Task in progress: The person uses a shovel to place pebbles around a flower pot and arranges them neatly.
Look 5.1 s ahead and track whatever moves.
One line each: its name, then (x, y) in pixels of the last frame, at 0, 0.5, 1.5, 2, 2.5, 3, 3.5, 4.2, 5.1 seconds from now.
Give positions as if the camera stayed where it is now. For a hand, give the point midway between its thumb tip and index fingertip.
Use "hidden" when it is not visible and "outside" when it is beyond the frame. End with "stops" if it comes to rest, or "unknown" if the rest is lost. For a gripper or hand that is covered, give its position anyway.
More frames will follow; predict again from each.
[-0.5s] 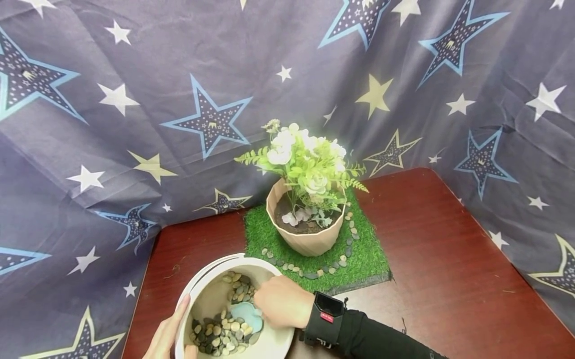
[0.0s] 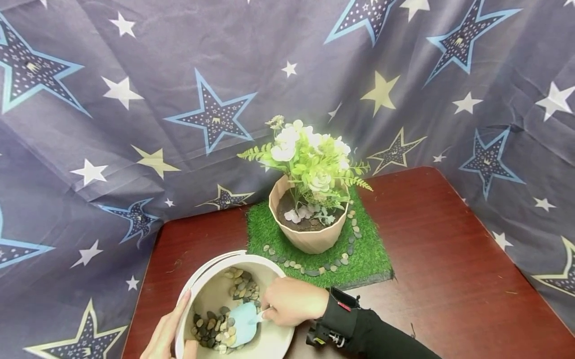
small light blue shovel: (247, 321) (239, 313) (239, 315) (231, 326) (223, 329) (214, 323) (215, 320) (228, 304) (220, 315)
right hand: (257, 314) (257, 305) (248, 315) (245, 321) (238, 325) (232, 322) (234, 320) (241, 306) (237, 319)

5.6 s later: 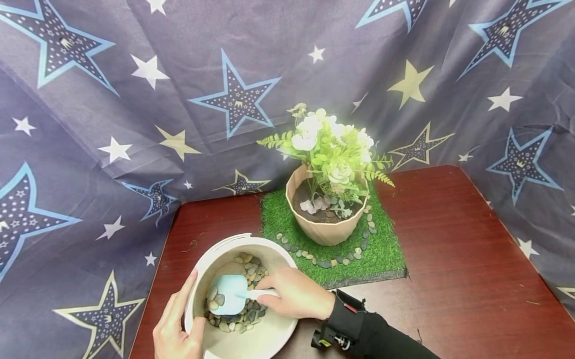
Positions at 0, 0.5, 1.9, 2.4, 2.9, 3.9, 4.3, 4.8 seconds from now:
white plastic bucket: (243, 298) (211, 292) (199, 286) stops
small light blue shovel: (234, 294) (265, 263) (266, 247) (268, 242) (269, 240) (271, 237) stops
small scoopful of pebbles: (217, 299) (246, 264) (256, 237) (267, 234) (272, 231) (274, 227) stops
left hand: (185, 294) (150, 290) (141, 293) stops
right hand: (247, 294) (278, 269) (263, 261) (261, 259) (260, 256) (262, 250) stops

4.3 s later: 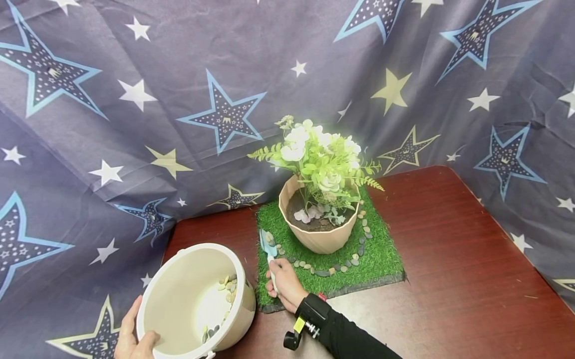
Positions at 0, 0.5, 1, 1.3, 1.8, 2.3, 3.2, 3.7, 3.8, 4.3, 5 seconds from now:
right hand: (258, 261) (259, 261) (259, 261) (259, 259) (260, 262) (262, 261) (265, 265) (269, 265) (271, 266) (274, 263) (274, 259)

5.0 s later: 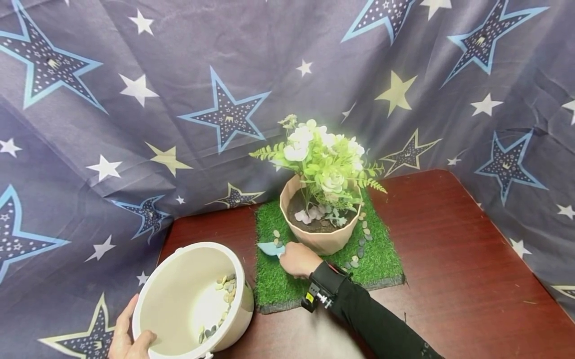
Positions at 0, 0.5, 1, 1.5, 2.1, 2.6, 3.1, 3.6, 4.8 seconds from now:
small light blue shovel: (272, 249) (270, 247) (270, 251) (272, 252) (271, 258) (266, 241) (268, 234) (268, 234) (278, 226)
right hand: (275, 260) (272, 261) (274, 264) (275, 268) (274, 277) (264, 260) (263, 251) (262, 249) (266, 243)

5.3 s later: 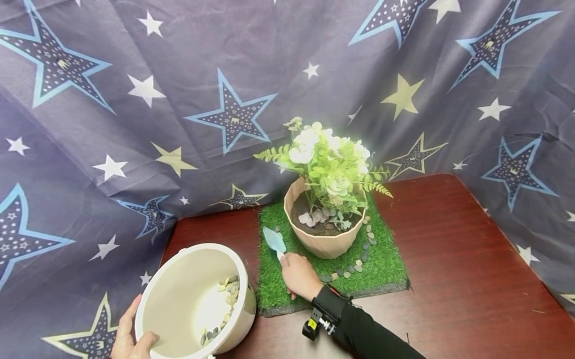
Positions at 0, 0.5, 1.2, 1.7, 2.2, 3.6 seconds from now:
white plastic bucket: (195, 301) (195, 301) (195, 300) (198, 294) (198, 285) (192, 260)
small light blue shovel: (276, 243) (279, 252) (239, 260) (234, 268) (296, 232) (427, 205)
left hand: (138, 313) (138, 313) (139, 311) (142, 305) (142, 294) (137, 266)
right hand: (271, 260) (274, 272) (249, 280) (253, 287) (313, 257) (425, 222)

